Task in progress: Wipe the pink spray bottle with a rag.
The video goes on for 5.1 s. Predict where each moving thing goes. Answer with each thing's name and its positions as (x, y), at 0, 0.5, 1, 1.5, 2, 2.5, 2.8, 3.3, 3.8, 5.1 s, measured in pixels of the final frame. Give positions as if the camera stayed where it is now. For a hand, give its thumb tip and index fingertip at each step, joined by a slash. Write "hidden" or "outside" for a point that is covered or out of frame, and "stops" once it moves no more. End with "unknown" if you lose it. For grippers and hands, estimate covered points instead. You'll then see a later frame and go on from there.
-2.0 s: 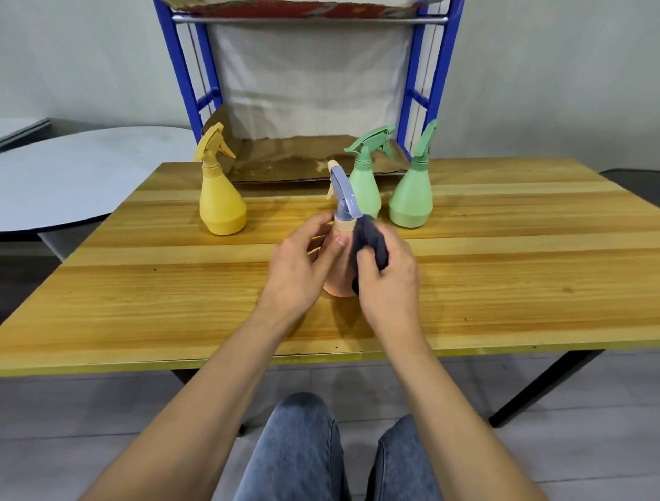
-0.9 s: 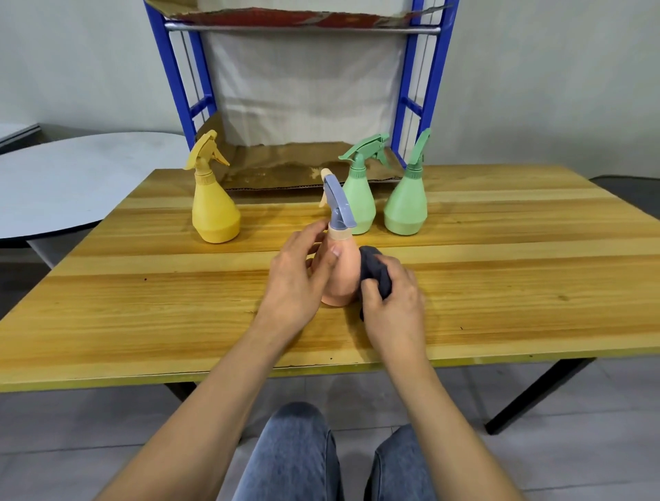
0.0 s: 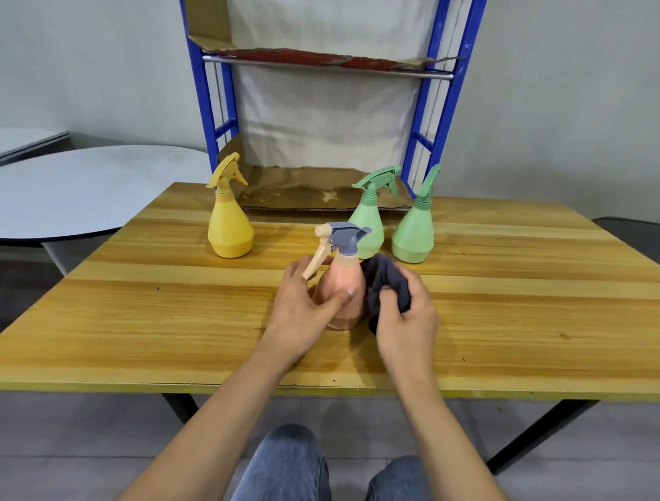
pink spray bottle: (342, 284) (349, 287) (347, 284) (341, 284) (341, 271) (337, 283) (343, 283) stops
dark gray and yellow rag: (387, 284) (381, 296) (379, 284) (372, 294) (374, 298) (363, 268) (377, 297) (376, 289) (383, 271) (388, 300)
left hand: (353, 291)/(332, 257) (344, 283)/(340, 254) (341, 284)/(339, 254) (338, 289)/(324, 262) (366, 271)/(328, 245) (338, 277)/(333, 262) (342, 279)/(332, 262) (343, 278)/(333, 258) (343, 280)/(331, 256) (344, 293)/(323, 261)
right hand: (388, 289)/(390, 263) (379, 291)/(370, 278) (374, 283)/(367, 267) (369, 303)/(367, 278) (372, 306)/(376, 278) (359, 267)/(364, 239) (373, 301)/(367, 281) (372, 288)/(365, 267) (374, 284)/(385, 256) (368, 308)/(378, 279)

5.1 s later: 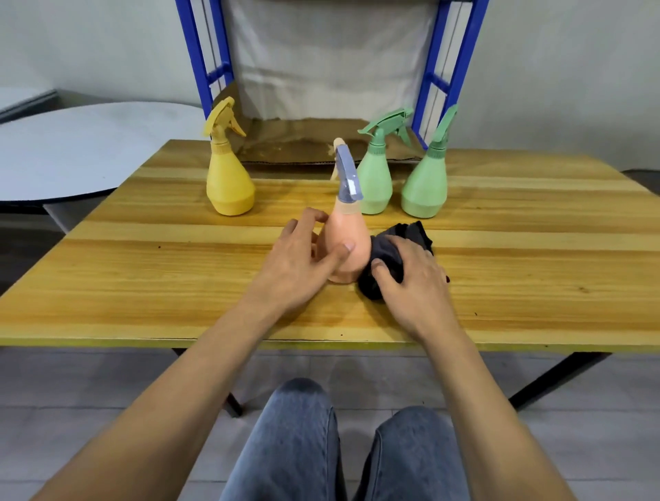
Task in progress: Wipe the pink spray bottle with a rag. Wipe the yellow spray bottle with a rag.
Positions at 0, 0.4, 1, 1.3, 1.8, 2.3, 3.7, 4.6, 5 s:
pink spray bottle: (346, 233) (346, 240) (338, 233) (342, 248) (347, 226) (346, 247) (319, 184) (312, 170) (312, 170)
dark gray and yellow rag: (396, 255) (394, 252) (390, 256) (389, 250) (390, 265) (393, 252) (387, 248) (382, 239) (365, 247)
left hand: (349, 248)/(327, 216) (352, 261)/(345, 219) (337, 251)/(317, 218) (343, 267)/(338, 221) (362, 242)/(334, 210) (350, 283)/(341, 225) (332, 213)/(301, 173) (244, 184)/(202, 169) (259, 191)/(220, 168)
right hand: (375, 264)/(385, 235) (380, 273)/(381, 233) (373, 272)/(377, 243) (378, 272)/(373, 241) (367, 286)/(378, 254) (379, 273)/(379, 246) (368, 256)/(378, 239) (370, 251)/(377, 230) (357, 239)/(360, 227)

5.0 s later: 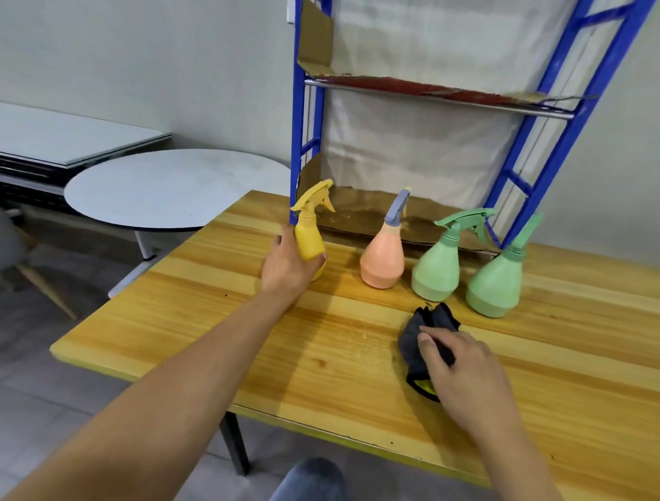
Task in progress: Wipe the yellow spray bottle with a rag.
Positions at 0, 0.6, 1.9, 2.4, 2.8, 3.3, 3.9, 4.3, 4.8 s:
yellow spray bottle: (308, 238) (383, 332) (398, 344) (397, 346) (395, 346) (403, 352) (401, 349) stops
dark gray and yellow rag: (428, 343) (460, 357) (490, 329) (463, 333) (436, 272) (391, 295) (436, 239) (432, 255) (462, 291)
left hand: (327, 259)/(296, 231) (396, 365)/(376, 295) (412, 380)/(382, 304) (410, 380)/(383, 305) (408, 377)/(384, 306) (415, 385)/(392, 317) (413, 382)/(388, 309) stops
right hand: (422, 334)/(424, 318) (469, 342)/(465, 327) (501, 320)/(496, 295) (448, 324)/(460, 312) (409, 300)/(401, 240) (374, 307)/(374, 277) (399, 252)/(417, 217) (422, 223)/(426, 236) (493, 260)/(470, 263)

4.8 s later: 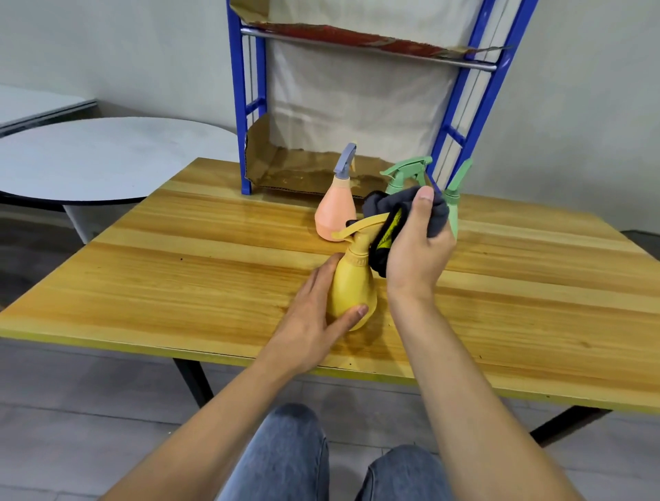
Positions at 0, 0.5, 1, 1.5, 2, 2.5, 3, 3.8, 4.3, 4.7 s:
yellow spray bottle: (354, 280) (351, 278) (354, 266) (349, 269) (344, 265) (345, 265) (350, 264) stops
dark gray and yellow rag: (402, 222) (427, 244) (416, 290) (379, 264) (372, 261) (372, 270) (379, 286) (373, 257) (383, 262) (380, 255)
left hand: (366, 306)/(338, 249) (366, 303)/(337, 249) (355, 254)/(343, 225) (356, 251)/(355, 236) (351, 250)/(347, 232) (353, 249)/(349, 232) (357, 249)/(343, 235) (346, 263)/(355, 233) stops
right hand: (426, 192)/(407, 196) (447, 208)/(440, 216) (405, 294)/(427, 266) (376, 264)/(381, 235) (370, 261)/(375, 235) (370, 271)/(377, 245) (375, 284)/(383, 258) (371, 256)/(383, 232) (381, 255)/(379, 239) (381, 247)/(373, 234)

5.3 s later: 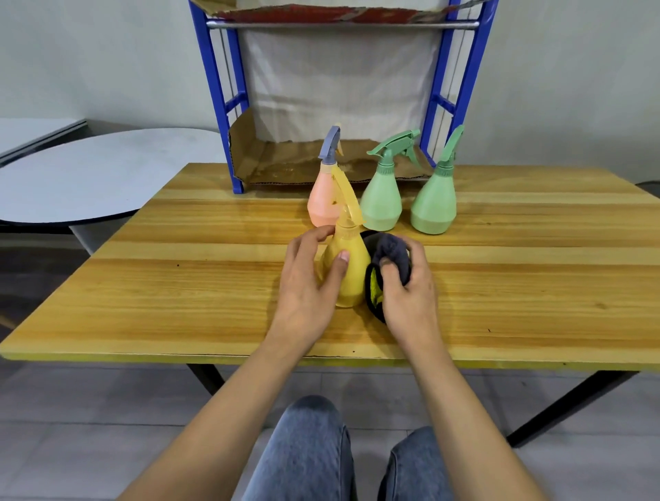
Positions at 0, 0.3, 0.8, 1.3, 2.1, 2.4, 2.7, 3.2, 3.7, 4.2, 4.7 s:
yellow spray bottle: (346, 256) (361, 249) (347, 253) (350, 251) (354, 252) (356, 254) (343, 244) (337, 253) (343, 254) (346, 255) (349, 256)
dark gray and yellow rag: (387, 269) (401, 266) (390, 270) (377, 244) (383, 245) (388, 272) (379, 275) (386, 274) (373, 252) (373, 261) (379, 271)
left hand: (343, 254)/(331, 226) (367, 248)/(347, 217) (341, 259)/(336, 220) (352, 265)/(342, 223) (356, 263)/(346, 222) (362, 265)/(340, 224) (363, 253)/(323, 228) (334, 255)/(320, 230) (346, 262)/(338, 224) (348, 261)/(337, 220) (352, 260)/(337, 221)
right hand: (386, 260)/(386, 239) (401, 256)/(403, 239) (392, 262)/(391, 238) (379, 244)/(378, 223) (383, 243)/(379, 226) (389, 267)/(387, 252) (374, 279)/(381, 247) (390, 275)/(396, 247) (374, 244)/(374, 221) (374, 257)/(371, 235) (378, 267)/(376, 246)

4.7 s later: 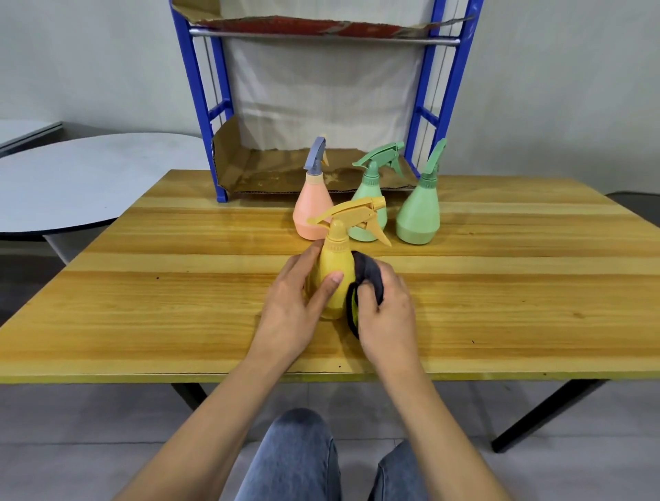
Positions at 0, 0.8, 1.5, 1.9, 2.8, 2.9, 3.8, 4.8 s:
yellow spray bottle: (335, 270) (334, 271) (327, 267) (328, 260) (326, 264) (316, 253) (273, 237) (242, 196)
dark gray and yellow rag: (365, 284) (376, 271) (375, 277) (378, 284) (373, 276) (359, 291) (318, 290) (243, 279)
left hand: (338, 274)/(322, 234) (344, 291)/(328, 233) (326, 273)/(310, 248) (340, 270)/(324, 234) (332, 279)/(311, 237) (330, 270)/(298, 236) (289, 257)/(252, 225) (199, 267)/(209, 249)
right hand: (364, 280)/(362, 259) (367, 281)/(362, 254) (368, 285)/(361, 263) (364, 293)/(364, 268) (357, 286)/(358, 261) (342, 298)/(349, 270) (305, 301)/(301, 272) (228, 297)/(240, 264)

